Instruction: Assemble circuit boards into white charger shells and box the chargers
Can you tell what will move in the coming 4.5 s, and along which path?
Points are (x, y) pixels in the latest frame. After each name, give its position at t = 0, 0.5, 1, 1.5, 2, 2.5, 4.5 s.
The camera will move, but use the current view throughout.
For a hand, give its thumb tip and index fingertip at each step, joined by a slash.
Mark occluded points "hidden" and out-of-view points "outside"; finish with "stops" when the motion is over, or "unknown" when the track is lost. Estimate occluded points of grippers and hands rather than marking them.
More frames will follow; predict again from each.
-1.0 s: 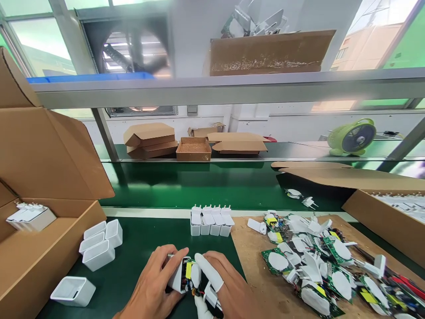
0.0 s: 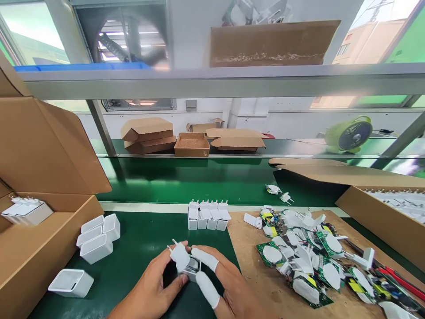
white charger shell: (189, 269) (190, 266) (188, 261) (188, 260) (190, 259) (190, 266) (185, 221)
circuit board with white plug cap: (186, 262) (190, 259) (194, 251) (191, 249) (193, 249) hidden (185, 216)
left hand: (185, 277)/(187, 244) (182, 252)/(178, 260) (163, 241)/(171, 246) (162, 244)/(171, 248) (187, 285)/(185, 237) (190, 282)/(176, 242) (193, 226)/(184, 217)
right hand: (200, 284)/(187, 254) (219, 292)/(203, 288) (207, 270)/(187, 260) (202, 270)/(185, 262) (200, 272)/(185, 261) (199, 258)/(187, 257) unknown

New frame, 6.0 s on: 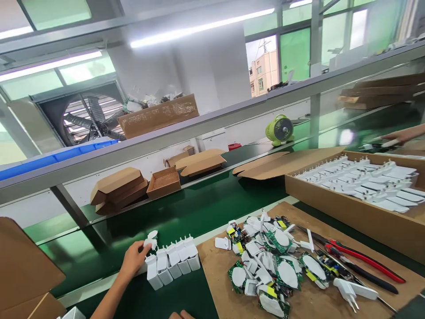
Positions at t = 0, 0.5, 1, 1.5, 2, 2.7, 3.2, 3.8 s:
white charger shell: outside outside outside outside (142, 318) outside outside outside
circuit board with white plug cap: (152, 237) outside outside outside (140, 314) (129, 315) (126, 314) outside
left hand: (154, 237)/(150, 242) (155, 281)/(153, 305) outside outside/(145, 298) outside/(143, 288) outside/(135, 290) outside/(137, 290) outside/(143, 296)

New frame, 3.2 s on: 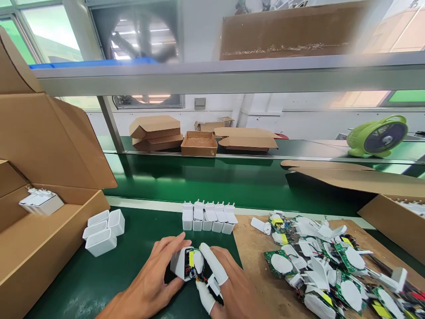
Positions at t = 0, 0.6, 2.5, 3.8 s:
white charger shell: (181, 264) (187, 273) (189, 263) (196, 277)
circuit board with white plug cap: (194, 262) (196, 272) (195, 254) (196, 268)
left hand: (175, 270)/(183, 236) (186, 285)/(189, 243) (169, 247)/(176, 229) (194, 281)/(188, 275)
right hand: (213, 282)/(195, 248) (204, 294)/(195, 267) (210, 279)/(190, 263) (211, 293)/(197, 279)

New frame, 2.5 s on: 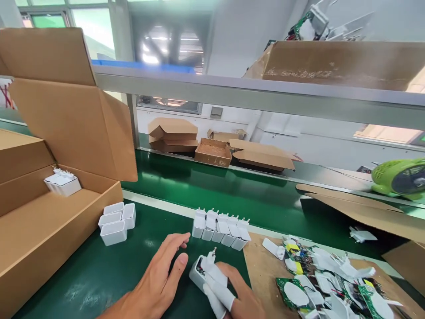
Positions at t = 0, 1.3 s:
white charger shell: (201, 273) (205, 288)
circuit board with white plug cap: (207, 265) (205, 279)
left hand: (183, 253)/(190, 235) (205, 294)/(198, 285)
right hand: (220, 294)/(201, 273) (218, 309)/(206, 292)

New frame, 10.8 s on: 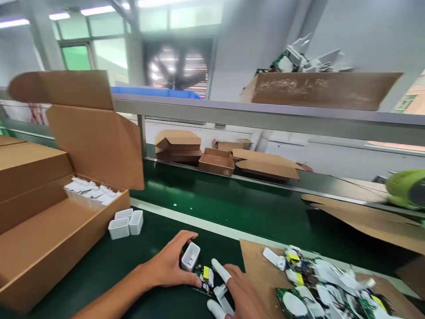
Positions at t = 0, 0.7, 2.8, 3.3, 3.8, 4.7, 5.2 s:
white charger shell: (190, 257) (193, 268) hidden hidden (203, 290) (203, 278) (201, 278)
left hand: (200, 285)/(197, 237) (188, 273)/(199, 243) unknown

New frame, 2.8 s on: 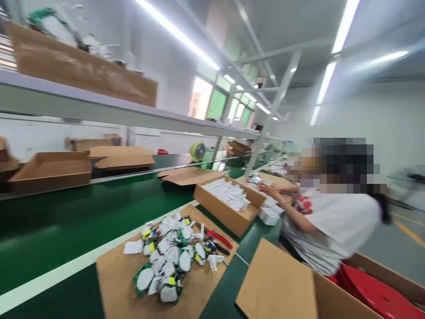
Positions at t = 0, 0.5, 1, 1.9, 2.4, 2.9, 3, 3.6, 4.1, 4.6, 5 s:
white charger shell: hidden hidden outside outside outside outside outside outside outside outside (31, 310)
circuit board with white plug cap: hidden hidden outside outside outside outside outside outside outside outside (31, 297)

